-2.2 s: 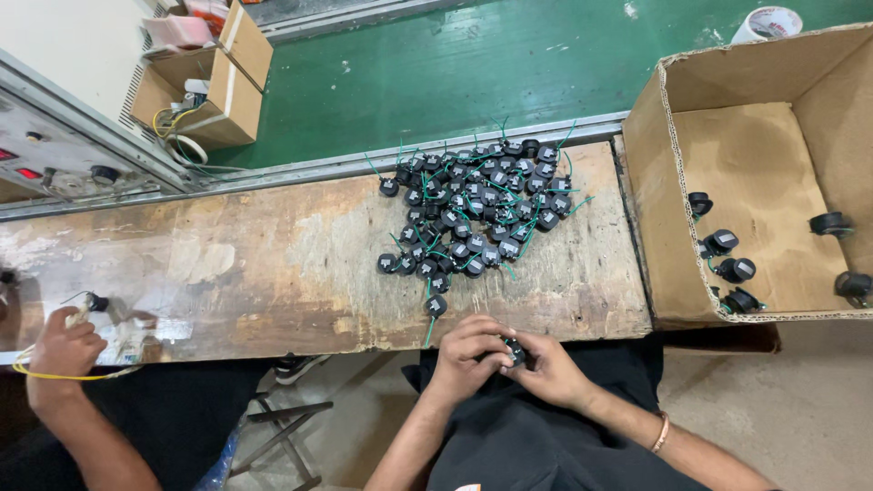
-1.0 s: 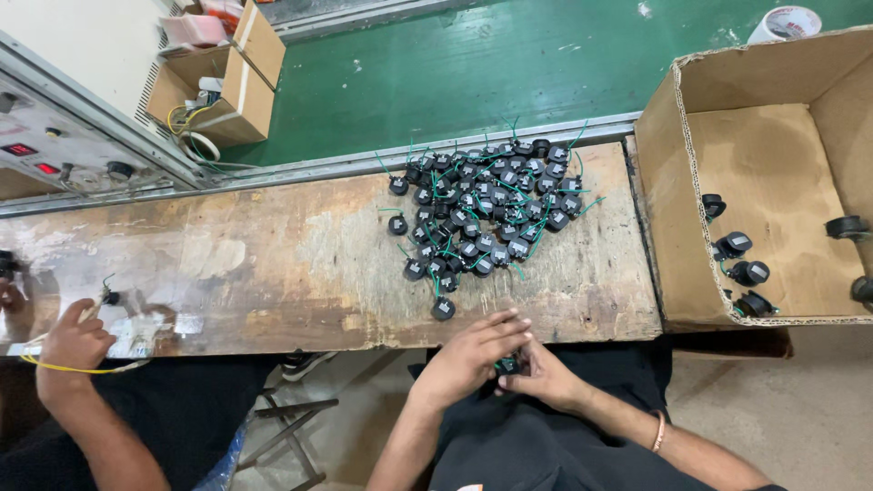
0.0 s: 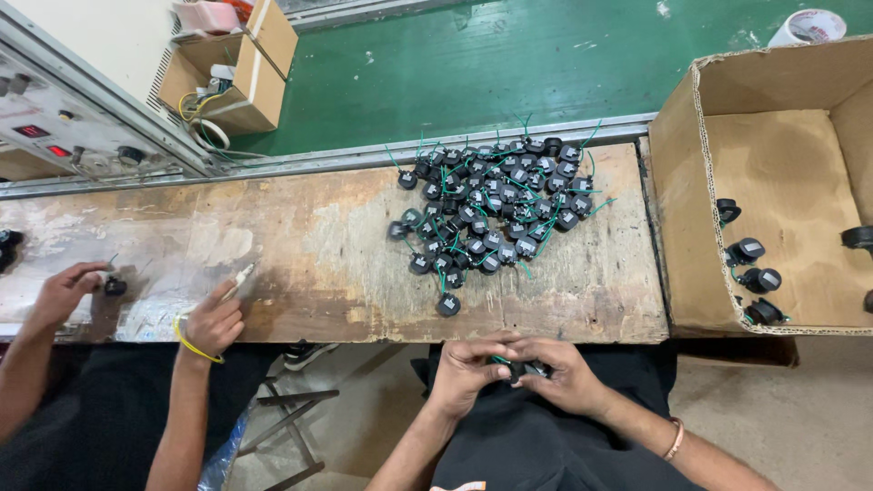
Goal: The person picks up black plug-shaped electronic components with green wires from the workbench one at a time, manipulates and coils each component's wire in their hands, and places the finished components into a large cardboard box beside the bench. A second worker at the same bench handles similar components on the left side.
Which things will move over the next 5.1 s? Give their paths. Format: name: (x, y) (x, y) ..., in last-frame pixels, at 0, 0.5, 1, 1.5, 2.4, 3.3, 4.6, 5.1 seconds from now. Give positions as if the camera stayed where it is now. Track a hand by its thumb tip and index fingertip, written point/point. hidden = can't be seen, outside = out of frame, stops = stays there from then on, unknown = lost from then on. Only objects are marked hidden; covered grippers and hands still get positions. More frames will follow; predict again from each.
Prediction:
black component with green wire: (525, 370) (540, 328) (535, 331) hidden hidden hidden hidden hidden
black component with green wire: (420, 265) (420, 265) (410, 269) (526, 356) (534, 365) (552, 351) (586, 383) (804, 268)
black component with green wire: (447, 304) (447, 304) (447, 304) (447, 304) (434, 298) (403, 294) (557, 373) (780, 277)
left hand: (507, 379)/(504, 354) (444, 312)/(434, 292) (406, 266)/(403, 258) (512, 353)/(517, 344) (429, 304)/(432, 291) (410, 297)/(401, 277) (410, 315)/(409, 305) (438, 279)/(431, 264)
right hand: (520, 383)/(518, 359) (534, 353)/(546, 307) (528, 350)/(526, 313) (511, 371)/(508, 346) (505, 385)/(518, 368) (521, 358)/(524, 336) (556, 392)/(546, 364) (774, 279)/(816, 247)

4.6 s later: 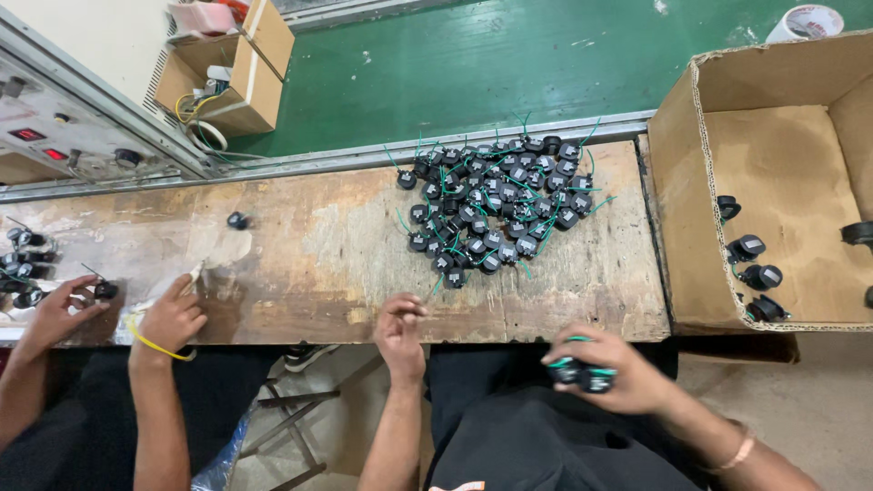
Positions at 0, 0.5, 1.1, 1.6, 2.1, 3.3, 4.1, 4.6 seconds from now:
black component with green wire: (595, 379) (810, 261) hidden hidden hidden hidden hidden hidden
black component with green wire: (565, 370) (785, 271) hidden hidden hidden hidden hidden hidden
black component with green wire: (443, 262) (440, 263) (508, 339) (516, 361) (519, 371) (520, 360) (531, 356) hidden
black component with green wire: hidden hidden hidden hidden hidden (434, 249) (397, 276) (519, 361)
left hand: (416, 313)/(415, 304) (444, 277)/(436, 263) (495, 310)/(478, 292) (518, 345)/(499, 337) (414, 245)/(380, 221) (467, 318)/(463, 316) (392, 264)/(392, 255) (514, 336)/(518, 325)
right hand: (565, 389)/(555, 361) (780, 273)/(823, 240) (534, 355)/(533, 303) (510, 373)/(515, 353) (512, 380)/(499, 358) (506, 373)/(514, 350) (513, 362)/(503, 352) (499, 375)/(496, 350)

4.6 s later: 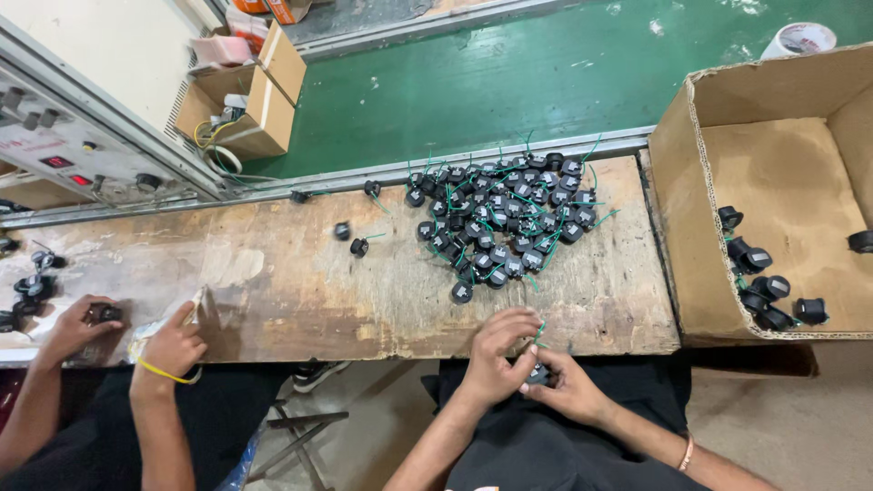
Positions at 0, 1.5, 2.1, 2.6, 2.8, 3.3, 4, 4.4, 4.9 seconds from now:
black component with green wire: (536, 372) (579, 351) (569, 367) (560, 383) (560, 376) (572, 368) (579, 343) (574, 350) (576, 358)
black component with green wire: (461, 292) (459, 315) (545, 356) (531, 375) (534, 367) (545, 357) (549, 324) (553, 337) (554, 345)
black component with green wire: (359, 247) (359, 247) (359, 247) (359, 247) (359, 247) (361, 245) (494, 348) (536, 354) (538, 361)
left hand: (530, 347)/(534, 336) (464, 314)/(465, 306) (531, 358)/(531, 347) (411, 302)/(405, 293) (378, 277)/(354, 250) (381, 264)/(362, 235) (483, 335)/(453, 309) (532, 334)/(528, 322) (534, 348)/(520, 348)
right hand: (516, 388)/(512, 363) (548, 362)/(554, 341) (533, 377)/(535, 347) (527, 397)/(526, 363) (525, 390)/(522, 360) (539, 374)/(532, 347) (559, 343)/(549, 316) (550, 355)/(542, 322) (545, 364)/(541, 335)

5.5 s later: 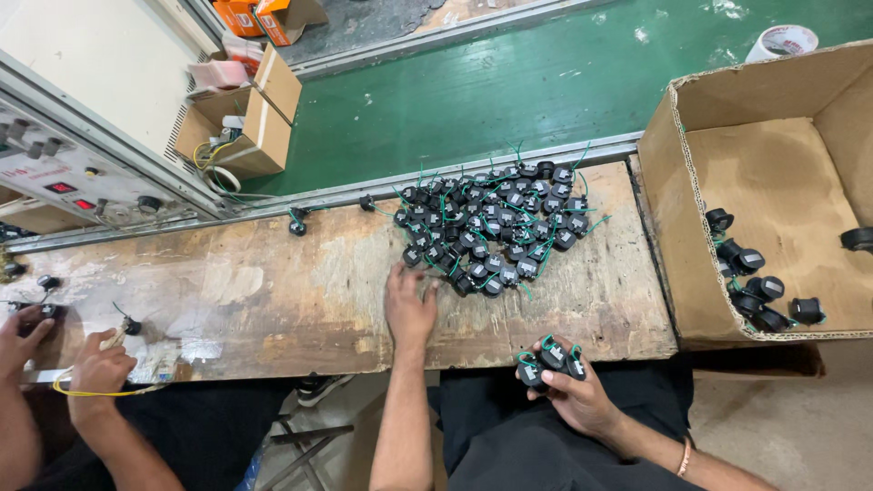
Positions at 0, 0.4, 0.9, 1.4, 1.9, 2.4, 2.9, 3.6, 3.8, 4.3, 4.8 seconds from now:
black component with green wire: (574, 366) (582, 370) (576, 345) (577, 353) (585, 357) hidden hidden hidden hidden hidden hidden
black component with green wire: (552, 355) (559, 358) (559, 329) (559, 336) (569, 338) hidden hidden hidden hidden hidden hidden
black component with green wire: (529, 372) (535, 375) (536, 333) (535, 333) (540, 335) hidden hidden hidden hidden hidden hidden
black component with green wire: (412, 256) (416, 278) (475, 339) (531, 357) (538, 359) hidden hidden hidden hidden hidden hidden
black component with green wire: hidden hidden hidden hidden (416, 259) (416, 259) (412, 271) (517, 339) (514, 344) (521, 359) (521, 349)
black component with green wire: hidden hidden hidden hidden hidden hidden hidden (379, 267) (379, 267) (375, 273) (443, 315)
left hand: (433, 281)/(418, 268) (433, 269)/(420, 260) (469, 335)/(447, 305) (519, 354)/(518, 344) (517, 352)/(510, 343) (424, 279)/(402, 250) (397, 271)/(394, 262) (496, 326)/(503, 314) (506, 339)/(495, 334) (382, 275)/(354, 265) (475, 327)/(470, 316)
right hand: (546, 374)/(536, 344) (553, 378)/(543, 349) (557, 352)/(552, 318) (548, 365)/(550, 322) (552, 371)/(556, 329) (710, 280)/(743, 248) (736, 274)/(759, 244) (508, 354)/(502, 339) (505, 362)/(501, 334) (506, 373)/(501, 349) (502, 366)/(504, 315)

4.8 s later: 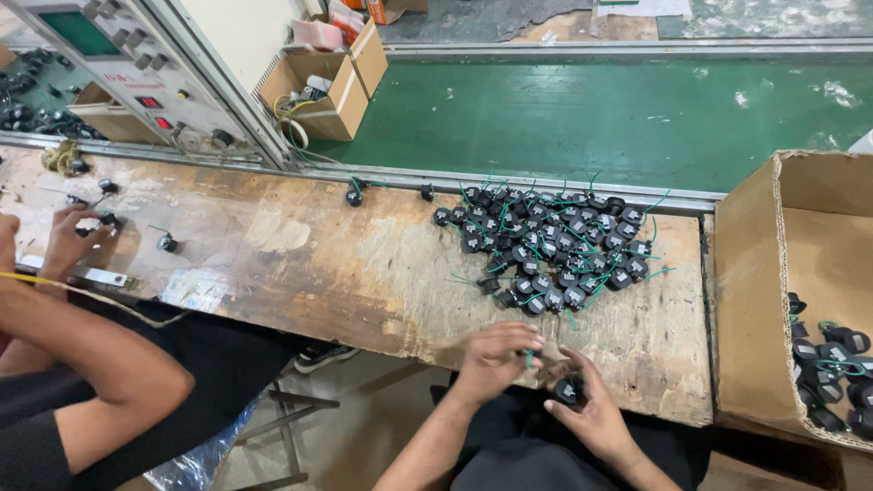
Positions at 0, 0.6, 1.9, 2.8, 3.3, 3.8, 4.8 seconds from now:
black component with green wire: (501, 337) (578, 417) (574, 486) outside hidden hidden hidden
black component with green wire: (488, 284) (488, 284) (488, 284) (488, 299) (569, 417) (568, 413) (590, 427)
left hand: (538, 360)/(538, 347) (570, 402)/(589, 401) (490, 330)/(460, 290) (518, 350)/(515, 330) (585, 488)/outside (579, 478)/(593, 469) (522, 338)/(506, 327)
right hand: (548, 404)/(561, 354) (552, 420)/(552, 392) outside/(554, 465) outside (610, 482)/(581, 436) outside/(577, 453) outside

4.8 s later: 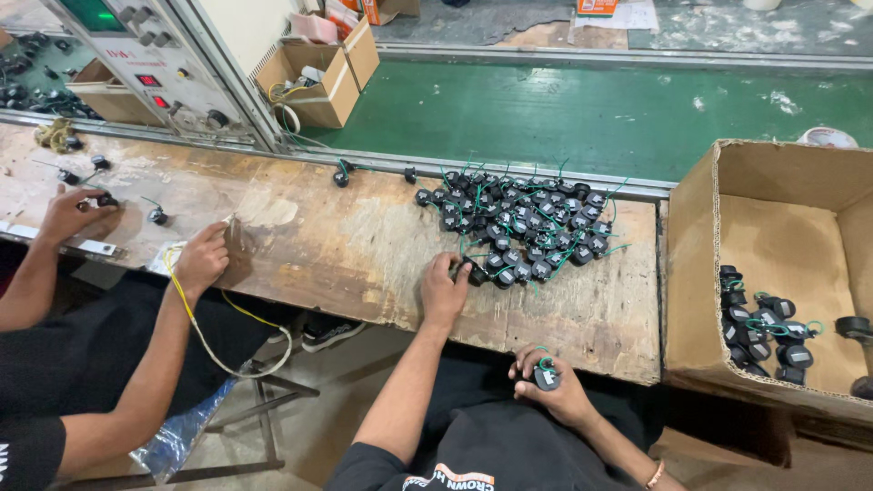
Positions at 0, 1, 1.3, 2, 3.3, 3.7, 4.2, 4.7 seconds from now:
black component with green wire: (546, 376) (532, 378) (544, 371) (545, 373) (561, 353) (561, 358) (568, 351) (571, 350)
black component with green wire: (472, 271) (515, 371) (523, 361) (524, 364) (545, 341) (543, 347) (553, 340) (556, 341)
black component with green wire: hidden (472, 275) (472, 275) (473, 272) (521, 354) (521, 356) (530, 350) (535, 353)
black component with green wire: hidden hidden hidden hidden (486, 255) (486, 255) (486, 255) (473, 282)
left hand: (473, 260)/(461, 251) (519, 356)/(527, 344) (514, 354)/(521, 347) (480, 280)/(467, 255) (521, 335)/(525, 325) (519, 345)/(506, 329) (494, 279)/(487, 246) (486, 291)/(477, 266)
right hand: (511, 385)/(522, 375) (497, 377)/(502, 347) (508, 370)/(510, 350) (511, 373)/(508, 351) (534, 348)/(531, 325) (530, 354)/(530, 331) (547, 344)/(536, 317) (555, 346)/(543, 320)

